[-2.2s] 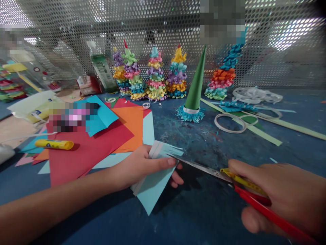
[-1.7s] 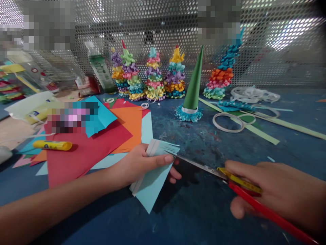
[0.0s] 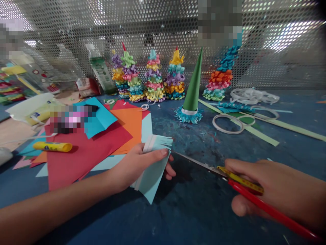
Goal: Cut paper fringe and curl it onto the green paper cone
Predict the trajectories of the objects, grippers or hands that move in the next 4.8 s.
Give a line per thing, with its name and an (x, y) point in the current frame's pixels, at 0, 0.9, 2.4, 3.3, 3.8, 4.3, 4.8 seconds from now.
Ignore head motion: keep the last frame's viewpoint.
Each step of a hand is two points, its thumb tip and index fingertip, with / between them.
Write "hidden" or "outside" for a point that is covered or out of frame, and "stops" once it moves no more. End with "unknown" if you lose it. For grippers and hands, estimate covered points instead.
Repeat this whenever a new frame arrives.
light blue folded paper: (153, 167) (153, 171) (153, 177) (154, 172) (153, 173) (152, 176) (152, 178)
red and yellow scissors: (231, 178) (230, 180) (223, 181) (231, 182) (229, 181) (227, 181) (224, 181)
left hand: (174, 150)/(171, 161) (173, 154)/(175, 163) (178, 165)/(181, 170) (175, 155)/(173, 164) (175, 157)/(174, 172) (177, 162)/(176, 171) (179, 165)/(175, 174)
right hand: (220, 206)/(232, 190) (221, 206)/(228, 189) (214, 195)/(224, 194) (222, 207)/(230, 194) (220, 200)/(230, 196) (222, 197)/(227, 194) (224, 193)/(227, 193)

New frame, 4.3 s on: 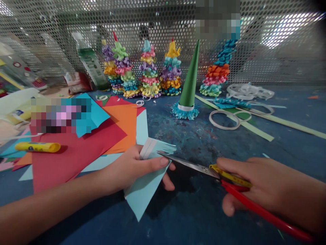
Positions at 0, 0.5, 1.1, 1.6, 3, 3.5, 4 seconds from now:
red and yellow scissors: (224, 178) (220, 179) (224, 184) (223, 180) (225, 186) (229, 186) (227, 183)
left hand: (173, 161)/(172, 170) (174, 164)/(171, 173) (169, 159)/(171, 177) (171, 157)/(170, 173) (167, 152)/(171, 170) (169, 157)/(168, 171) (171, 161)/(169, 186)
right hand: (218, 194)/(224, 192) (220, 190)/(224, 190) (228, 204)/(222, 190) (223, 192)/(227, 192) (230, 216)/(231, 200) (228, 214)/(235, 200) (225, 210)/(233, 198)

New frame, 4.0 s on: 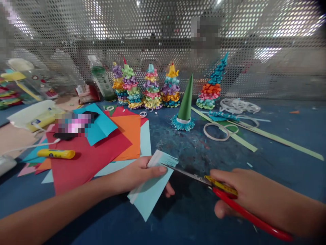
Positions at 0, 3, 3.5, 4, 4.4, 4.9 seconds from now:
light blue folded paper: (152, 184) hidden hidden (180, 155) (167, 174) (158, 171)
red and yellow scissors: (215, 186) hidden hidden (247, 172) (233, 173) (216, 169)
left hand: (171, 168)/(169, 188) (63, 120)/(62, 129) (72, 116)/(68, 125) (131, 124)/(132, 126) (181, 164)/(174, 165) (172, 164)/(168, 169)

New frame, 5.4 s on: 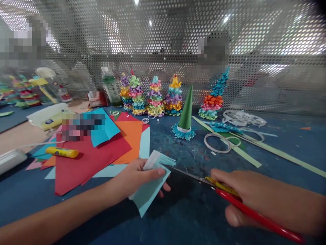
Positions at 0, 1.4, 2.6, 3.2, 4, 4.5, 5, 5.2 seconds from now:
light blue folded paper: (151, 182) (149, 185) (147, 177) (147, 183) (145, 183) (145, 183) (145, 187) (147, 185)
red and yellow scissors: (216, 188) (209, 193) (207, 188) (205, 190) (208, 188) (205, 191) stops
left hand: (169, 170)/(163, 176) (167, 170)/(167, 174) (162, 162)/(160, 170) (164, 167)/(160, 178) (164, 164)/(162, 176) (164, 166)/(161, 177) (167, 170)/(165, 182) (167, 171)/(165, 181)
right hand: (217, 213)/(221, 198) (205, 213)/(209, 206) (197, 211)/(208, 200) (195, 214)/(205, 205) (210, 206)/(211, 200) (203, 201)/(206, 202) (202, 204)/(205, 202) (201, 200)/(204, 201)

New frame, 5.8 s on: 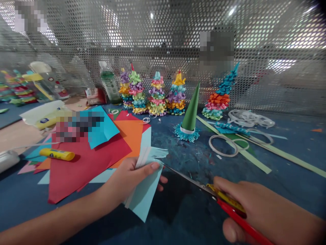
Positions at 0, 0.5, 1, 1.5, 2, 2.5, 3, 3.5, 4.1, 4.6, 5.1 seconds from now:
light blue folded paper: (146, 182) (148, 185) (147, 187) (145, 185) (144, 188) (143, 188) (149, 188) (148, 171) (145, 172) (147, 174) (149, 179)
red and yellow scissors: (218, 197) (215, 198) (213, 199) (212, 198) (210, 200) (209, 200) (212, 198) (214, 204) (208, 206) stops
left hand: (165, 163)/(157, 170) (166, 166)/(163, 169) (167, 169)/(163, 172) (163, 168)/(161, 173) (166, 173)/(162, 179) (167, 175)/(163, 182) (169, 182)/(166, 185) (162, 169)/(156, 177) (161, 167)/(153, 184) (163, 169)/(152, 187) (167, 175)/(163, 188)
right hand: (210, 230)/(217, 209) (205, 228)/(217, 215) (202, 226)/(215, 216) (200, 218)/(216, 214) (196, 230)/(210, 216) (202, 229)/(213, 213) (206, 222)/(217, 214) (211, 244)/(216, 221) (196, 238)/(210, 222) (196, 226)/(208, 220) (200, 222)/(207, 217)

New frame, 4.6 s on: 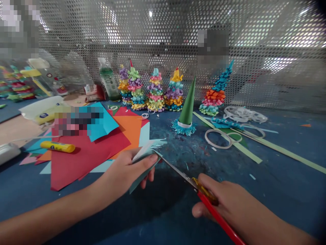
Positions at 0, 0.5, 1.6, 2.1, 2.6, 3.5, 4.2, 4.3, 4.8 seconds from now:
left hand: (160, 157)/(150, 173) (164, 160)/(160, 174) (158, 159)/(153, 168) (157, 159)/(151, 169) (162, 160)/(154, 170) (162, 161)/(155, 172) (163, 163)/(157, 175) (162, 164)/(157, 176) (165, 163)/(159, 173)
right hand: (191, 208)/(202, 203) (194, 205)/(202, 201) (189, 215)/(202, 209) (191, 211)/(203, 208) (204, 210)/(208, 208) (195, 210)/(201, 200) (201, 213)/(204, 205) (200, 212)/(204, 205) (192, 210)/(202, 203)

